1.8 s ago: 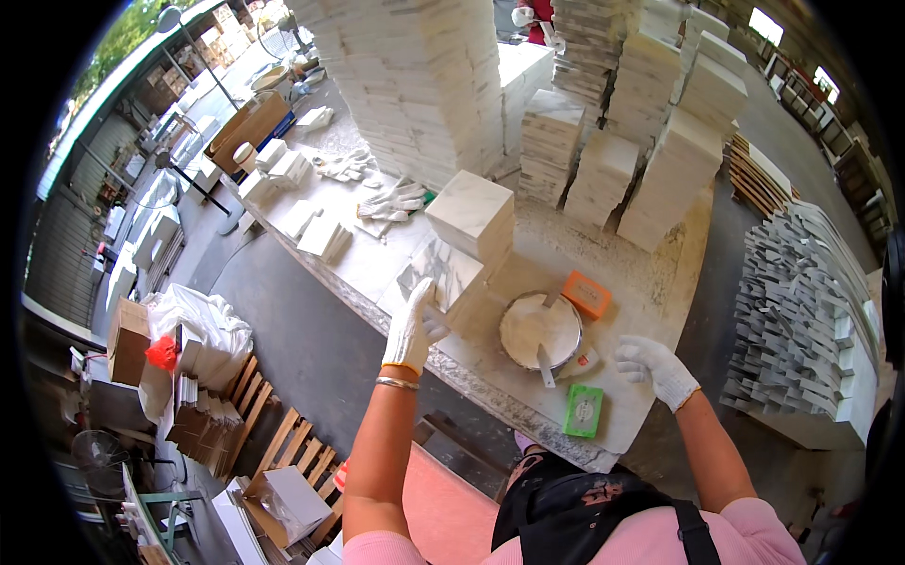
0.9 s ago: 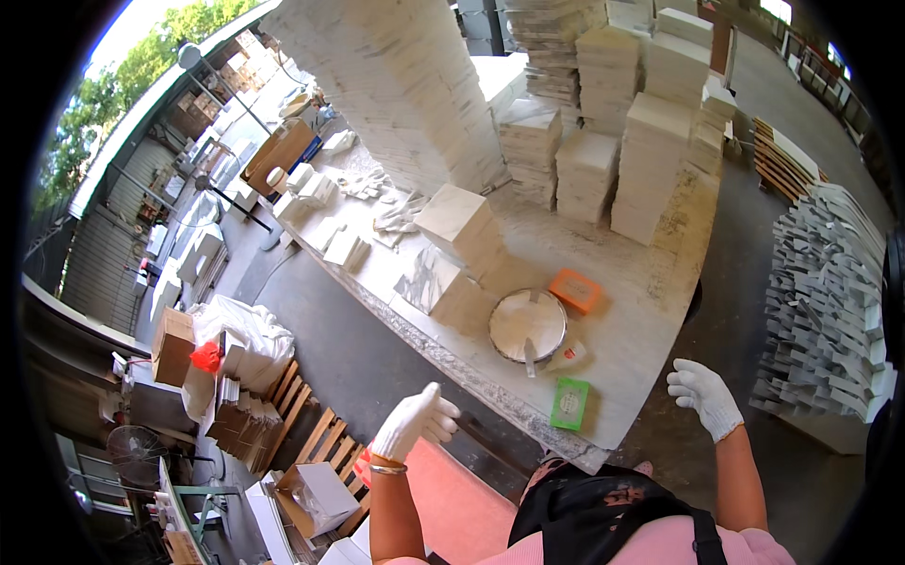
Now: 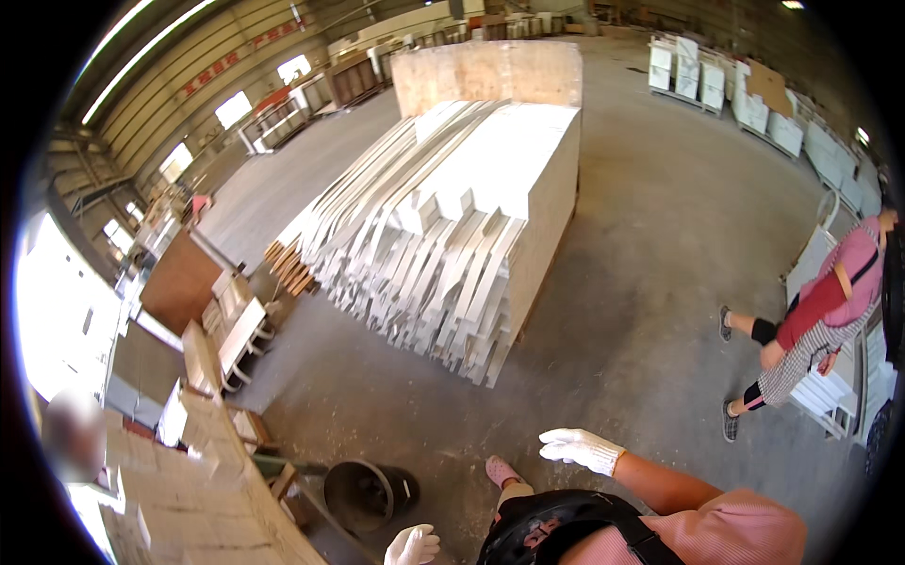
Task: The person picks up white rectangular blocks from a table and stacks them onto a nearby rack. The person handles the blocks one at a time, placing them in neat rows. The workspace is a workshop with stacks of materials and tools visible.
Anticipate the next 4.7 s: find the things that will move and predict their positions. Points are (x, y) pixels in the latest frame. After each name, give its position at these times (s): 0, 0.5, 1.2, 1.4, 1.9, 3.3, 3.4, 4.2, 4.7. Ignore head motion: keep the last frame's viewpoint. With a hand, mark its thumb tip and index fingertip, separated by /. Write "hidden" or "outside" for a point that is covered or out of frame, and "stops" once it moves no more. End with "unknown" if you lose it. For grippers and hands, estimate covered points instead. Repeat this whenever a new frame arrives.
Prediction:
small stack of white marble tiles: (454, 205) (454, 205) (454, 205) (454, 205) (451, 214) (434, 231) (432, 245) (529, 562) outside
small stack of white marble tiles: (515, 208) (515, 208) (515, 208) (515, 208) (515, 207) (513, 209) (517, 206) (472, 430) (436, 509)
left hand: (416, 532)/(429, 529) (403, 385)/(401, 389) (430, 249)/(419, 222) (443, 231)/(435, 203) (452, 224)/(461, 209) (435, 238)/(422, 236) (434, 253)/(423, 257) outside outside
right hand: (547, 451)/(543, 441) (547, 347)/(561, 326) (516, 214)/(523, 190) (520, 214)/(523, 197) (519, 214)/(518, 198) (514, 217)/(516, 203) (514, 211)/(520, 196) (474, 427)/(452, 423) (432, 507)/(422, 503)

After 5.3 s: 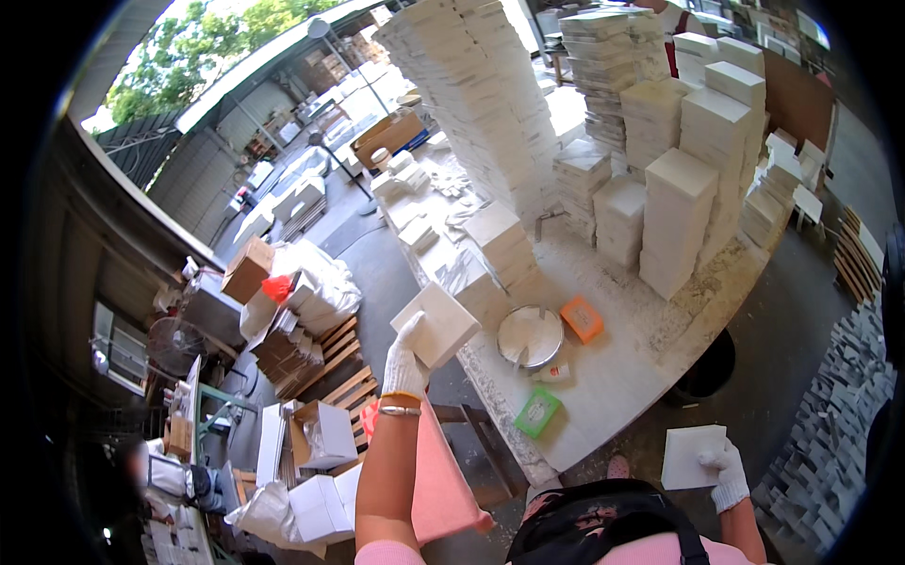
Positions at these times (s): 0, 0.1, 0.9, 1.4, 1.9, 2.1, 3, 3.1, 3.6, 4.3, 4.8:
small stack of white marble tiles: (436, 325) (437, 294) (462, 259) (458, 266) stops
small stack of white marble tiles: (694, 458) (688, 469) (637, 525) (612, 455) (487, 223) (487, 212) (481, 206) (481, 206) (481, 206) (491, 210) (498, 215)
left hand: (416, 318)/(426, 313) (421, 287)/(431, 284) (449, 251)/(440, 278) (429, 234)/(430, 252) (409, 253)/(420, 264) (401, 269)/(410, 277) (416, 277)/(422, 283) (417, 275)/(425, 280) (425, 242)/(436, 242) (480, 178)/(517, 188) (486, 181)/(521, 190)
right hand: (702, 461)/(706, 439) (694, 474)/(701, 451) (644, 531)/(663, 513) (618, 473)/(645, 449) (497, 219)/(511, 214) (494, 205)/(507, 205) (496, 183)/(523, 175) (502, 185)/(531, 179) (552, 349)/(575, 346) (524, 207)/(561, 211) (530, 202)/(559, 206)

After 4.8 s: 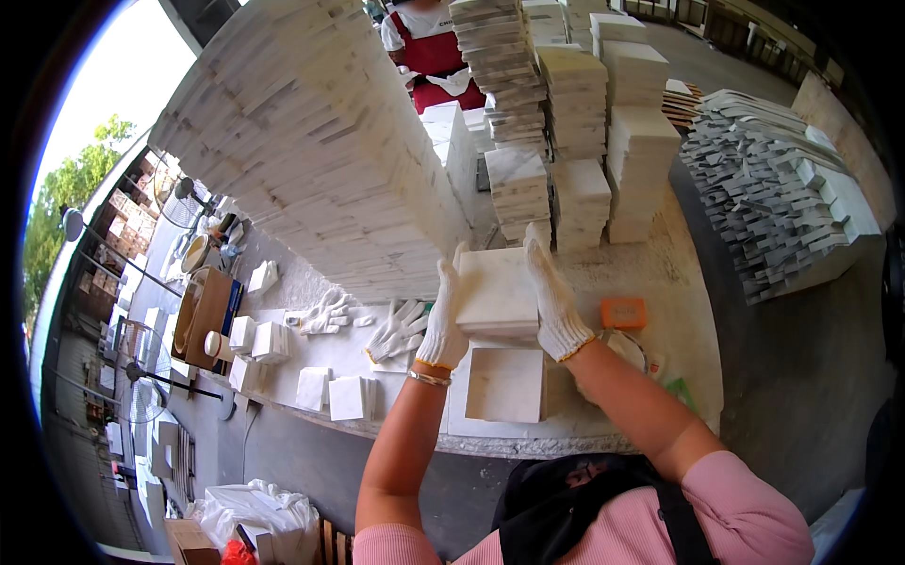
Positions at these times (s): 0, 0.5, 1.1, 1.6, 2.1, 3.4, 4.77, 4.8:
left hand: (439, 261)/(466, 249) (368, 397)/(384, 383) (454, 456)/(476, 454) (328, 438)/(341, 427) (295, 477)/(303, 468) (220, 382)/(222, 376) (117, 408)/(118, 408) (117, 411)/(119, 412)
right hand: (535, 243)/(529, 232) (616, 281)/(599, 256) (502, 482)/(475, 456) (331, 423)/(335, 407) (283, 372)/(288, 391) (207, 356)/(208, 334) (155, 494)/(142, 477) (158, 502)/(145, 486)

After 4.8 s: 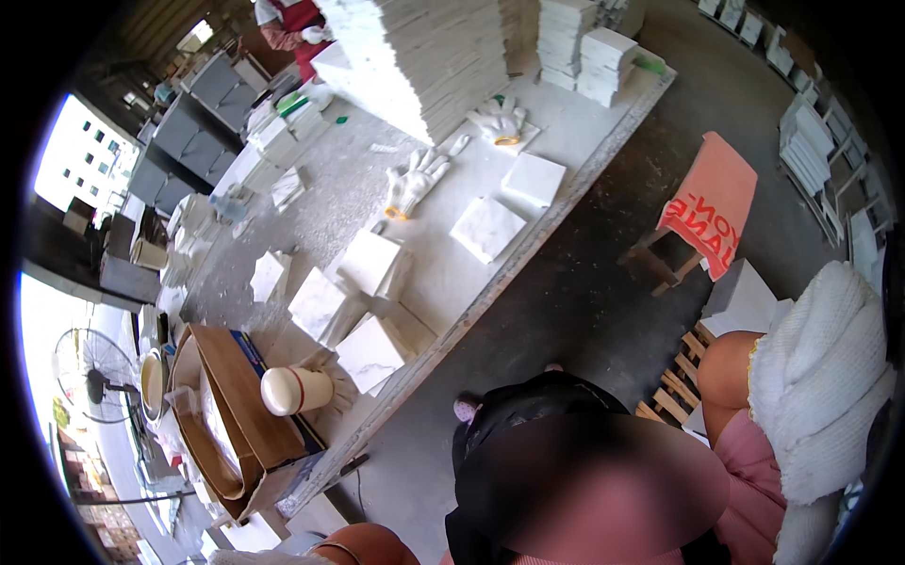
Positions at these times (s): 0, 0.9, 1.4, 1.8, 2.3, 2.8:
eyeglasses with black arms: hidden hidden (740, 187) (733, 213) (699, 232) (714, 243)
right hand: (760, 537)/(771, 552) (806, 454)/(840, 422) (770, 244)/(785, 222) (737, 220)/(732, 223) (711, 230)/(709, 237) (723, 234)/(721, 241)

